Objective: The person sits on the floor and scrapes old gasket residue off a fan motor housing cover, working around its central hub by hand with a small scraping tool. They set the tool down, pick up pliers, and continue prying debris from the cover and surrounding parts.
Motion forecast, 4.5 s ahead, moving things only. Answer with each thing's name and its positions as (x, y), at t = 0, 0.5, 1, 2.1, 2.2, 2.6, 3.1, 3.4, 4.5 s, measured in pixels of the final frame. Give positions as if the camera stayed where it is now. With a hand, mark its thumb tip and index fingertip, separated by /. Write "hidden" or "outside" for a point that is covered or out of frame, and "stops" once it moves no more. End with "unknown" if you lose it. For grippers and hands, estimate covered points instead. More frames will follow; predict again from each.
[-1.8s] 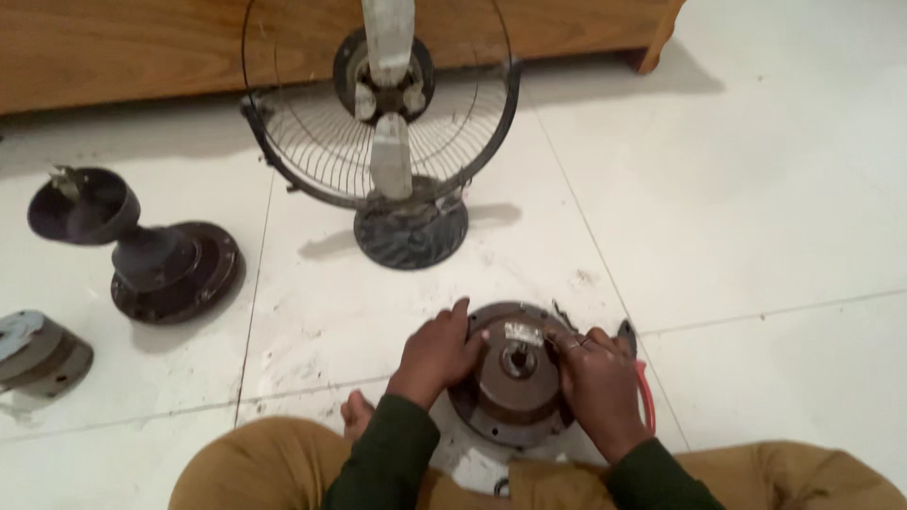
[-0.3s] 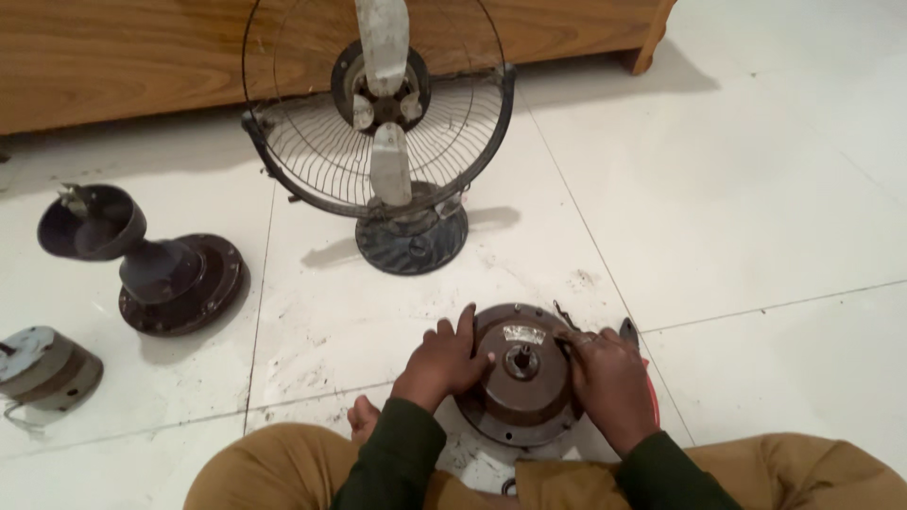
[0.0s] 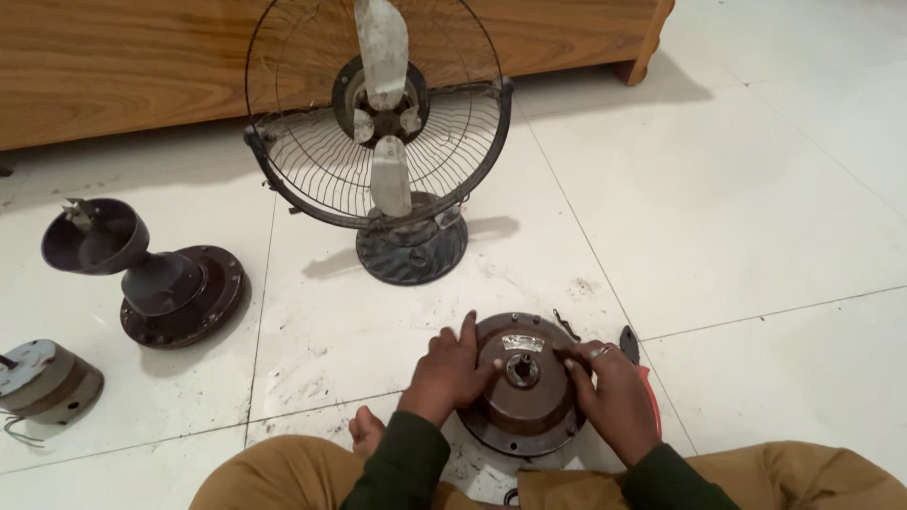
small brown sandpaper piece: (565, 353) (557, 341) (553, 345) (545, 347) (544, 343) (539, 368) stops
left hand: (501, 364)/(467, 312) (527, 375)/(505, 322) (542, 378)/(509, 300) (525, 377)/(515, 309) (524, 377)/(505, 305) (503, 379)/(487, 309) (482, 342)/(471, 307) (474, 342)/(461, 310) (457, 346)/(440, 331)
right hand: (571, 364)/(566, 352) (564, 356)/(554, 337) (561, 368)/(552, 348) (559, 363)/(546, 340) (553, 360)/(543, 337) (559, 381)/(536, 365) (550, 399)/(534, 369) (551, 391)/(533, 366) (558, 386)/(538, 358)

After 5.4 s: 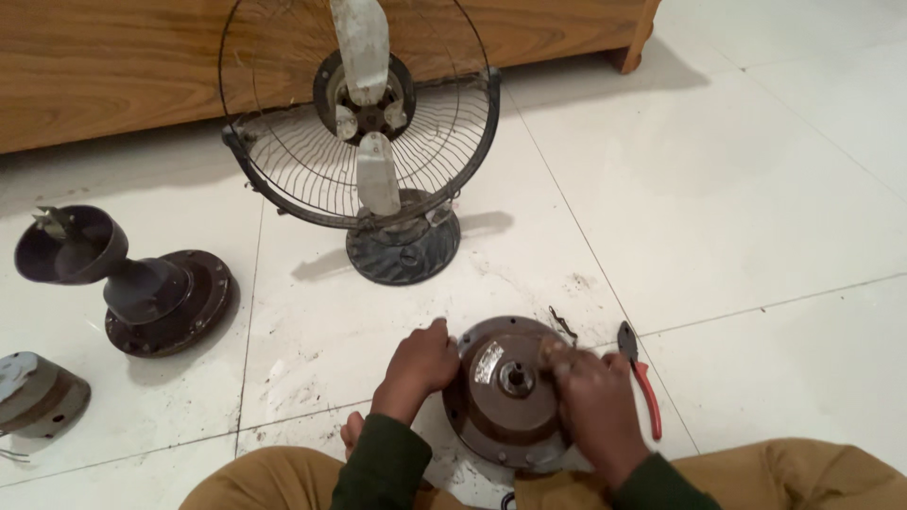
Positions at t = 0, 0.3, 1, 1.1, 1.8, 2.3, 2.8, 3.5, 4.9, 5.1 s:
round brown motor housing cover: (513, 390) (515, 391) (508, 380) (507, 380) (504, 373) (501, 356) (503, 354) (506, 350) stops
small brown sandpaper piece: (551, 348) (548, 350) (557, 292) (554, 313) (544, 311) (534, 267) (542, 329) (527, 369) (541, 336) (556, 336)
left hand: (454, 340)/(445, 329) (471, 328)/(451, 313) (458, 311)/(440, 309) (463, 313)/(446, 311) (462, 301)/(453, 302) (457, 296)/(447, 293) (465, 298)/(446, 294) (472, 303)/(452, 296) (476, 308)/(457, 295) (478, 307)/(458, 294)
right hand: (571, 385)/(551, 348) (571, 379)/(553, 356) (565, 299)/(562, 290) (568, 322)/(562, 314) (559, 319)/(554, 314) (544, 270)/(542, 267) (559, 359)/(540, 332) (546, 380)/(529, 361) (561, 377)/(540, 342) (565, 376)/(544, 341)

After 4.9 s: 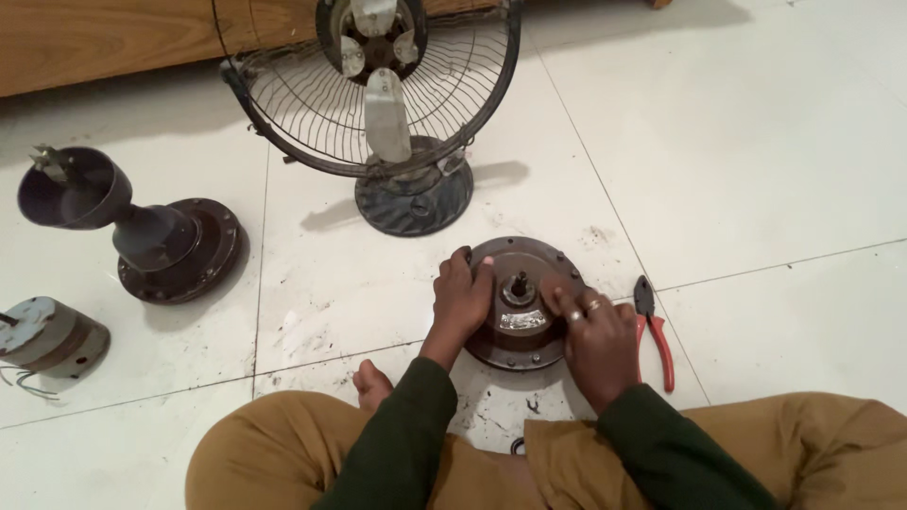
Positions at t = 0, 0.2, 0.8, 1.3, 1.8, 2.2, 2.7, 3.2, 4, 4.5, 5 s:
small brown sandpaper piece: (553, 290) (568, 291) (558, 305) (566, 299) (564, 287) (560, 301) (541, 319) (550, 289) (547, 314) (569, 281) (556, 301)
left hand: (487, 262)/(468, 249) (490, 261)/(469, 248) (488, 264)/(466, 248) (492, 263)/(469, 248) (495, 266)/(471, 249) (497, 268)/(471, 251) (502, 271)/(471, 249) stops

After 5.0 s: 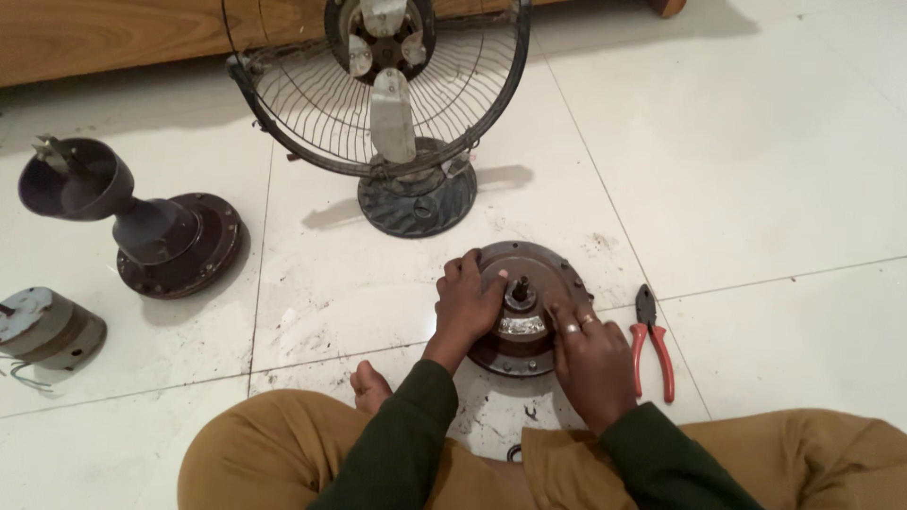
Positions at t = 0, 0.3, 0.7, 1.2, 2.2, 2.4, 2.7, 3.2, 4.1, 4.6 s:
small brown sandpaper piece: (557, 307) (557, 307) (555, 310) (568, 285) (569, 283) (558, 308) (570, 292) (571, 304) (535, 336) (557, 323)
left hand: (505, 278)/(478, 253) (506, 278)/(478, 253) (504, 277)/(479, 253) (505, 277)/(480, 253) (498, 280)/(475, 248) (498, 280)/(475, 248) (501, 312)/(467, 273) (506, 298)/(468, 260) (507, 292)/(472, 258) (512, 290)/(475, 257)
right hand: (564, 326)/(558, 292) (562, 325)/(558, 294) (559, 328)/(556, 295) (569, 320)/(564, 293) (572, 319)/(565, 290) (560, 330)/(555, 302) (571, 312)/(566, 290) (571, 333)/(568, 306) (572, 360)/(548, 339) (589, 346)/(570, 321)

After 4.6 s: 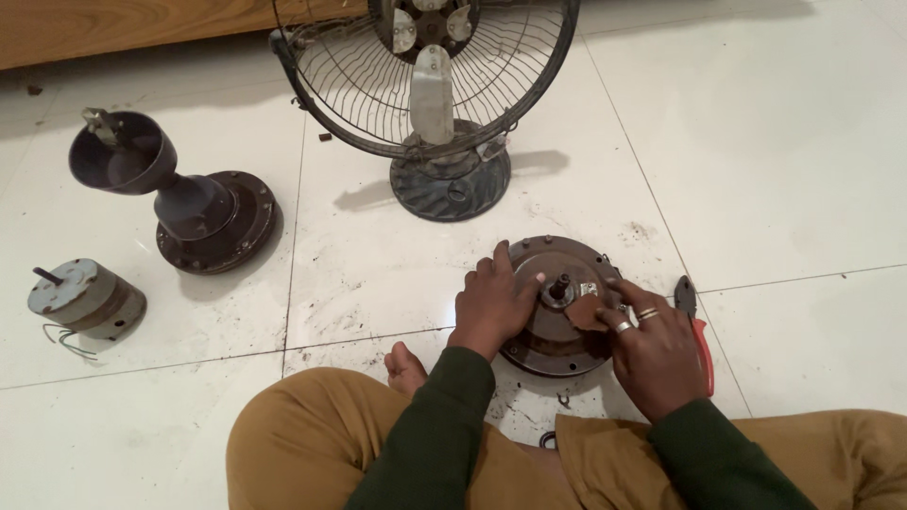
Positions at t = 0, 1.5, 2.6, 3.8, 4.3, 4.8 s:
small brown sandpaper piece: (587, 313) (595, 303) (587, 305) (592, 291) stops
left hand: (541, 279)/(502, 244) (525, 269)/(484, 244) (526, 274)/(489, 243) (537, 276)/(505, 243) (544, 273)/(516, 237) (557, 273)/(529, 233)
right hand: (619, 337)/(600, 312) (608, 331)/(592, 304) (616, 337)/(595, 316) (613, 288)/(616, 269) stops

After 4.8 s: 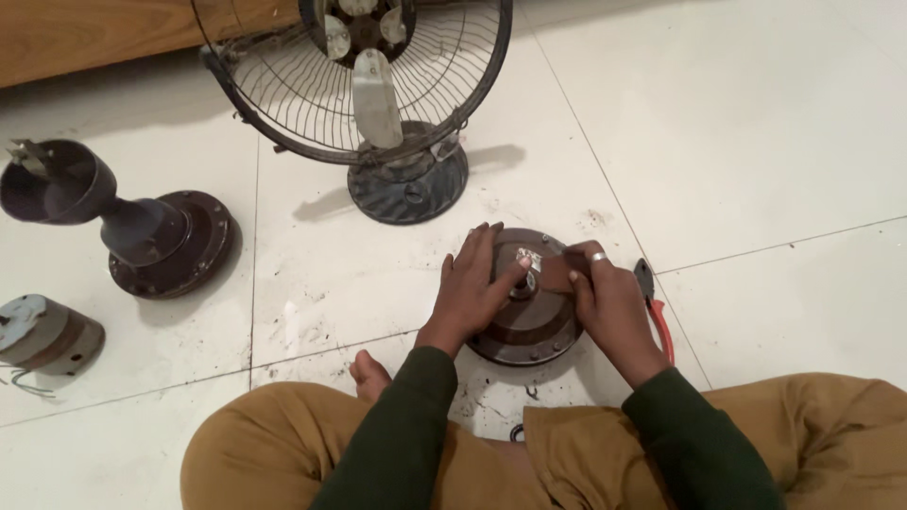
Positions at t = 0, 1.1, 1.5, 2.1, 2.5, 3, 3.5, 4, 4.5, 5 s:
small brown sandpaper piece: (560, 273) (559, 288) (574, 280) (576, 274) (561, 293) (560, 292) (586, 272) (558, 275) (578, 285) (560, 316)
left hand: (523, 265)/(495, 228) (526, 259)/(478, 223) (534, 263)/(476, 223) (528, 264)/(483, 224) (528, 264)/(486, 223) (528, 263)/(489, 225) (529, 263)/(488, 232) (543, 290)/(497, 229) (540, 294)/(490, 238) (542, 291)/(485, 236)
right hand: (572, 275)/(575, 256) (575, 284)/(577, 260) (582, 277)/(580, 256) (581, 272)/(577, 254) (576, 283)/(571, 267) (577, 284)/(573, 269) (600, 279)/(602, 255) (577, 300)/(561, 272) (590, 325)/(571, 294) (589, 342)/(565, 288)

